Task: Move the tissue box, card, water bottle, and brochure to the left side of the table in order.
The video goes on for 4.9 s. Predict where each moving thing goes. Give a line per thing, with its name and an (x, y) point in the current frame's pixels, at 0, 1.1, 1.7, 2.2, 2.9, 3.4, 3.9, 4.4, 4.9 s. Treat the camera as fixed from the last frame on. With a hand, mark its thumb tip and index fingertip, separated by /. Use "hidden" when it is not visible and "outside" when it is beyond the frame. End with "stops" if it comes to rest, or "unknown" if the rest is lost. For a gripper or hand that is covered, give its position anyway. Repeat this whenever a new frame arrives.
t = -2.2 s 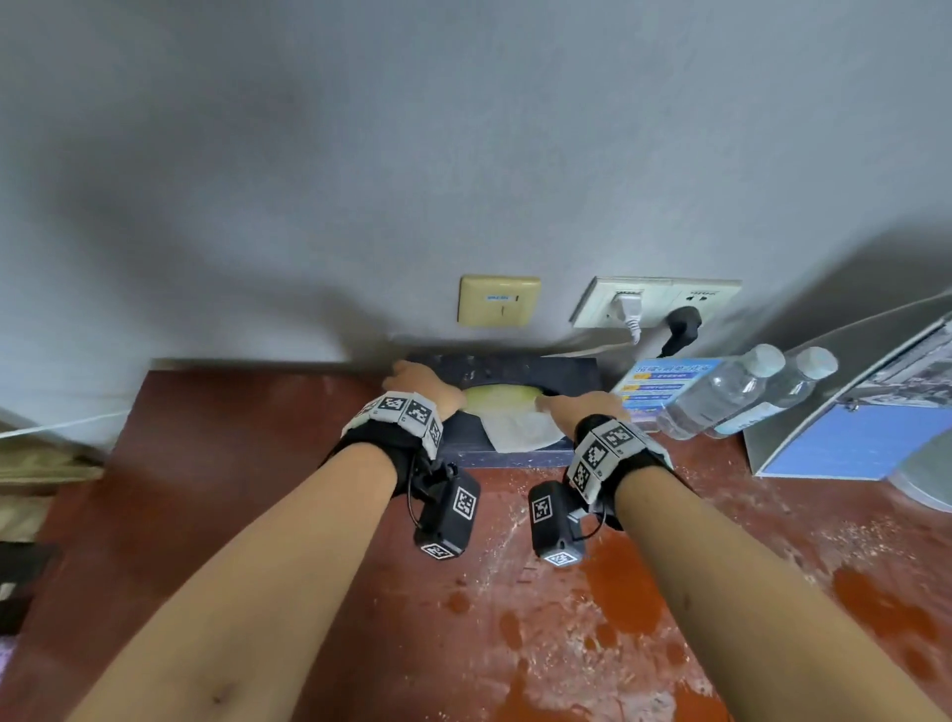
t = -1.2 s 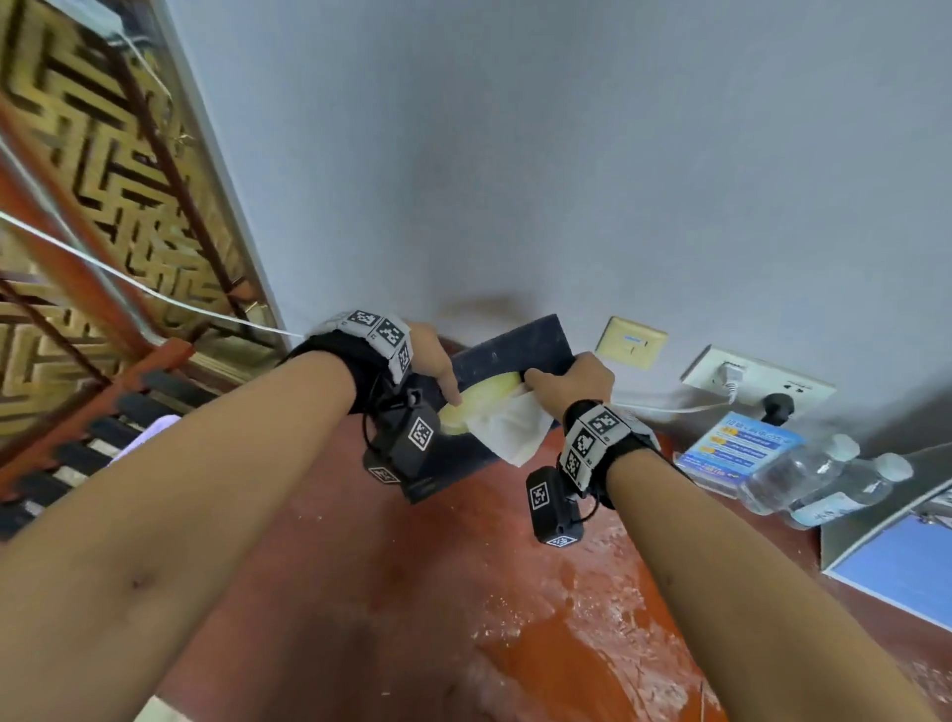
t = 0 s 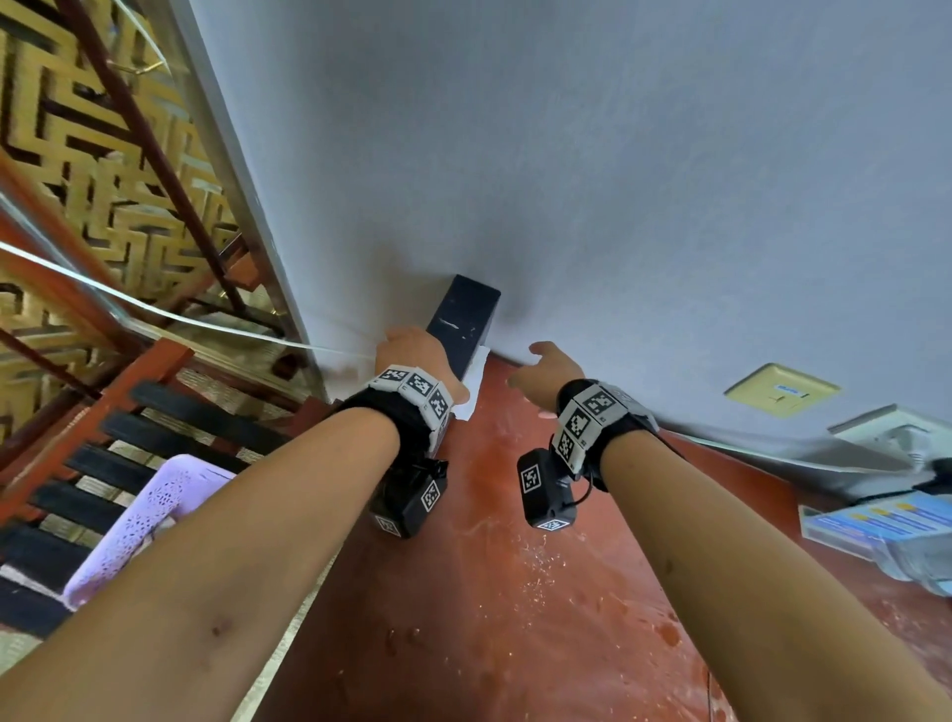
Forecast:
dark blue tissue box: (457, 339) (415, 363) stops
blue card in acrylic stand: (881, 523) (881, 523) (901, 536) (737, 442) (531, 343) (524, 339) (529, 332) (543, 329) (543, 329)
left hand: (458, 389)/(425, 358) (905, 524)/(882, 455) (930, 513)/(897, 504) (743, 405)/(723, 421) (519, 298)/(516, 298) (506, 293)/(501, 292) (511, 286)/(501, 279) (588, 309)/(575, 308) outside
right hand: (516, 379)/(532, 346) (948, 512)/(949, 473) outside/(937, 508) (812, 436)/(794, 427) (587, 326)/(570, 322) (577, 319)/(562, 317) (576, 317)/(574, 313) (658, 356)/(650, 355) outside

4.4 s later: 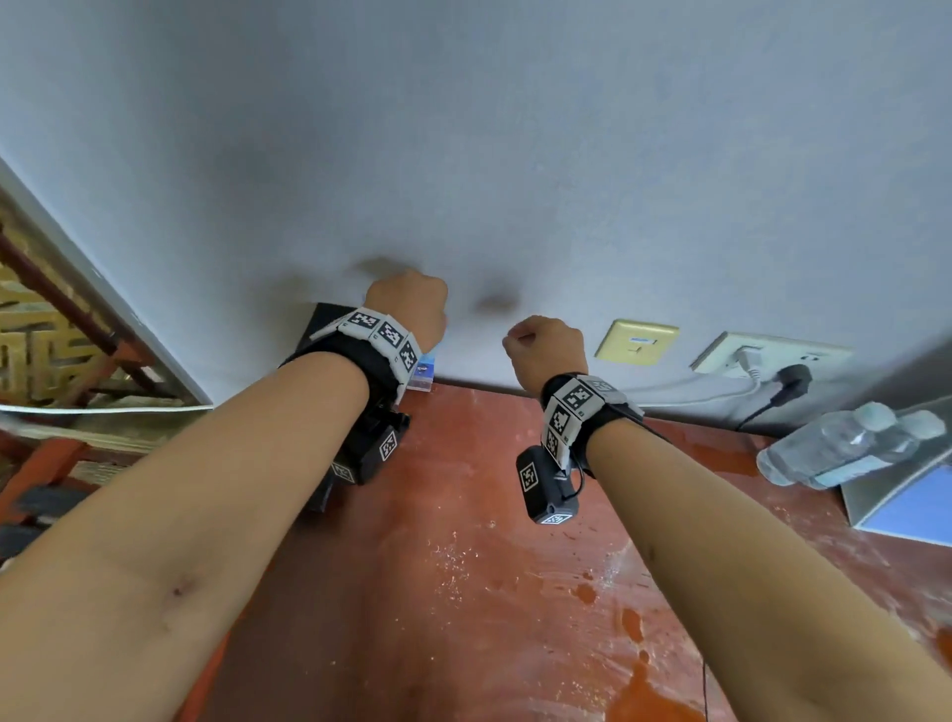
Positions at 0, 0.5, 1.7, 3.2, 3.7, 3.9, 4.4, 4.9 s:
clear water bottle with white cap: (818, 444) (818, 444) (828, 439) (379, 378) stops
left hand: (433, 307)/(425, 308) (785, 388)/(768, 366) (823, 424)/(809, 386) (349, 358)/(346, 334) (367, 360)/(353, 340) (369, 360)/(352, 334) (514, 358)/(491, 312) (872, 452)/(856, 413)
right hand: (511, 336)/(507, 337) (864, 423)/(841, 416) (866, 414)/(866, 395) (365, 341)/(382, 325) (360, 336)/(380, 315) (358, 353)/(388, 314) (559, 366)/(566, 374) (929, 428)/(925, 392)

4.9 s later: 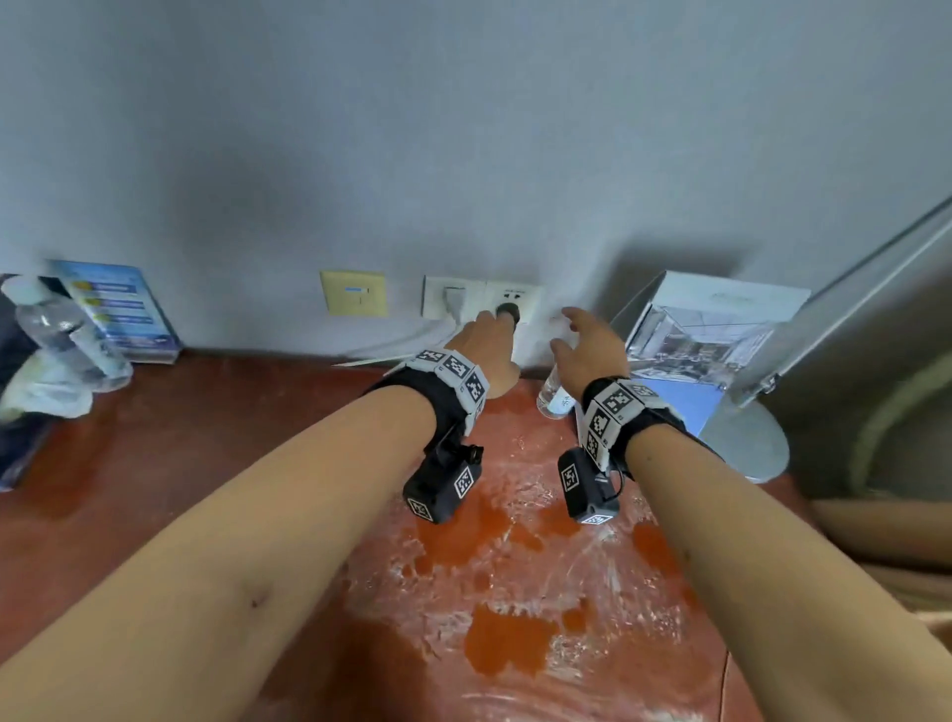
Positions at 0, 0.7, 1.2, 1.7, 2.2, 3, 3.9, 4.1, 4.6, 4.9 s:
clear water bottle with white cap: (558, 392) (557, 388) (440, 367) (187, 374) (155, 360) (160, 353) (127, 355) stops
standing brochure with photo and blue panel: (702, 350) (702, 350) (702, 350) (702, 350) (702, 350) (702, 350) (702, 350) (702, 350) (623, 367) (623, 364)
left hand: (509, 362)/(505, 331) (524, 375)/(521, 357) (441, 374)/(415, 324) (133, 355)/(123, 313) (26, 316)/(27, 271) (39, 324)/(51, 281) (530, 347)/(510, 306) (614, 344)/(592, 299) (691, 300)/(681, 268) (686, 287)/(675, 283)
right hand: (557, 337)/(563, 309) (585, 375)/(583, 349) (422, 318)/(455, 306) (126, 337)/(143, 309) (78, 321)/(99, 295) (74, 317)/(103, 278) (560, 340)/(554, 323) (674, 344)/(675, 317) (731, 328)/(724, 281) (738, 328)/(736, 288)

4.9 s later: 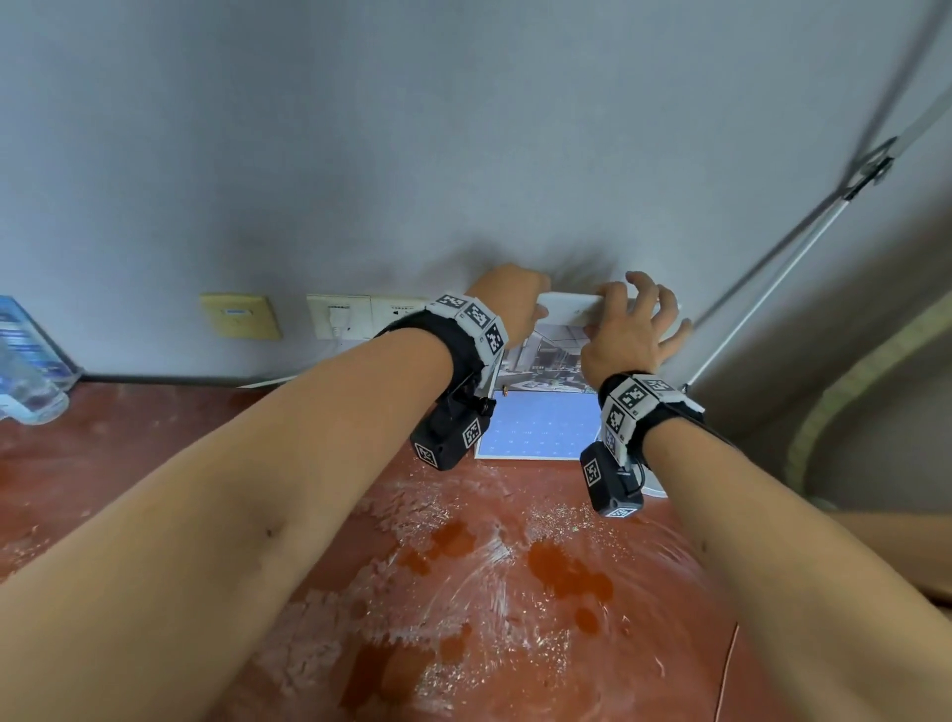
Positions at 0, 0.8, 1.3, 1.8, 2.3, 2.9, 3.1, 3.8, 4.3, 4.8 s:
standing brochure with photo and blue panel: (547, 377) (178, 384) outside outside outside outside outside outside outside outside
left hand: (540, 300)/(536, 295) outside outside outside outside outside outside outside outside outside
right hand: (605, 339)/(602, 299) (96, 307)/(81, 265) outside outside outside outside outside outside outside outside

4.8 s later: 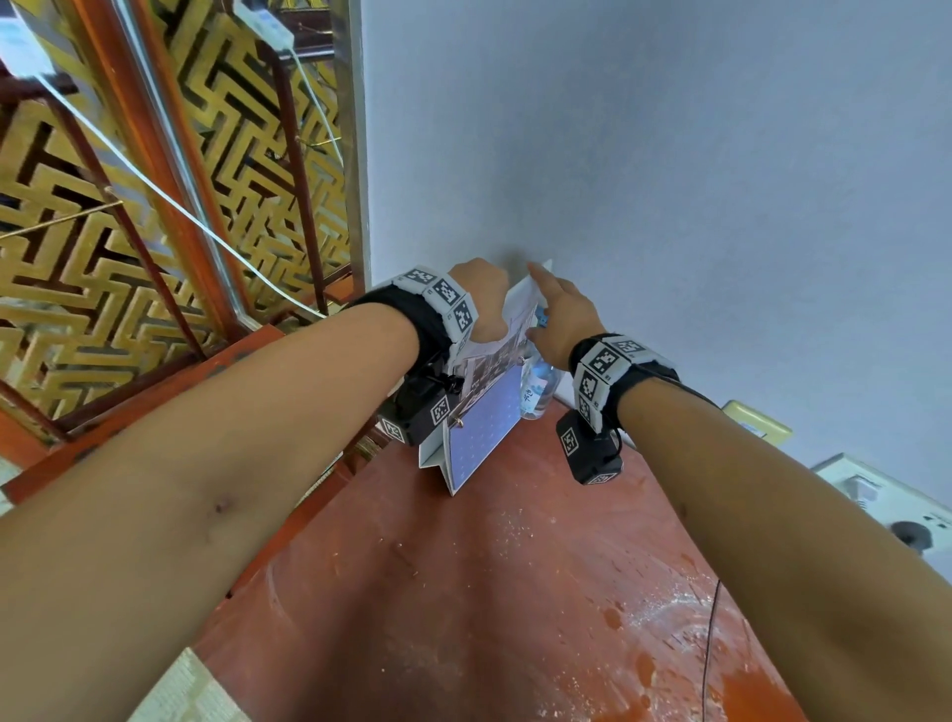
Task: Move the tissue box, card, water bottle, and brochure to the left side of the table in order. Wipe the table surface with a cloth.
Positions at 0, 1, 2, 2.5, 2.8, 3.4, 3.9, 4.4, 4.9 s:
standing brochure with photo and blue panel: (488, 390) (479, 391) (467, 372) stops
green and pink cloth: hidden hidden hidden (189, 435) (219, 455) (230, 437) (235, 421) (304, 569) (340, 634)
left hand: (493, 318)/(487, 310) (501, 302)/(463, 321) (234, 400)/(225, 413) (174, 395)/(172, 400) (200, 427)/(191, 434) (220, 432)/(215, 434) (245, 410)/(245, 409) (321, 517)/(330, 488) (356, 591)/(309, 533)
right hand: (535, 328)/(535, 264) (523, 340)/(520, 262) (297, 402)/(288, 380) (241, 410)/(249, 408) (246, 446)/(253, 452) (240, 430)/(239, 424) (266, 411)/(263, 399) (362, 502)/(371, 496) (461, 575)/(464, 584)

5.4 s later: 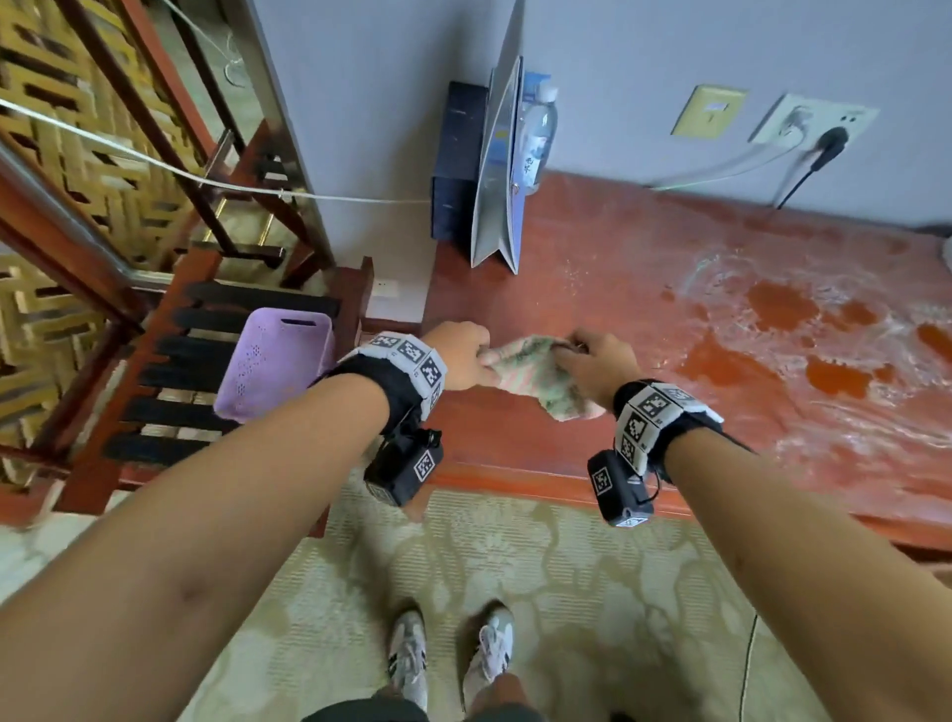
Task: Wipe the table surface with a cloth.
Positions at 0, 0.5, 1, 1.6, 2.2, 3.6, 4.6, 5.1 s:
green and pink cloth: (538, 375) (488, 401) (491, 408) (575, 409) (561, 402) (468, 302) (478, 327) (537, 344)
left hand: (497, 377)/(473, 364) (448, 360)/(433, 347) (401, 387)/(404, 402) (422, 370)/(396, 387) (414, 378)/(402, 387) (398, 318)/(397, 333) (401, 300)/(393, 314) (463, 295)/(450, 277)
right hand: (558, 346)/(561, 357) (527, 378)/(538, 346) (435, 420)/(424, 384) (539, 401)/(546, 368) (525, 396)/(531, 362) (431, 303)/(436, 273) (447, 316)/(447, 284) (510, 323)/(527, 293)

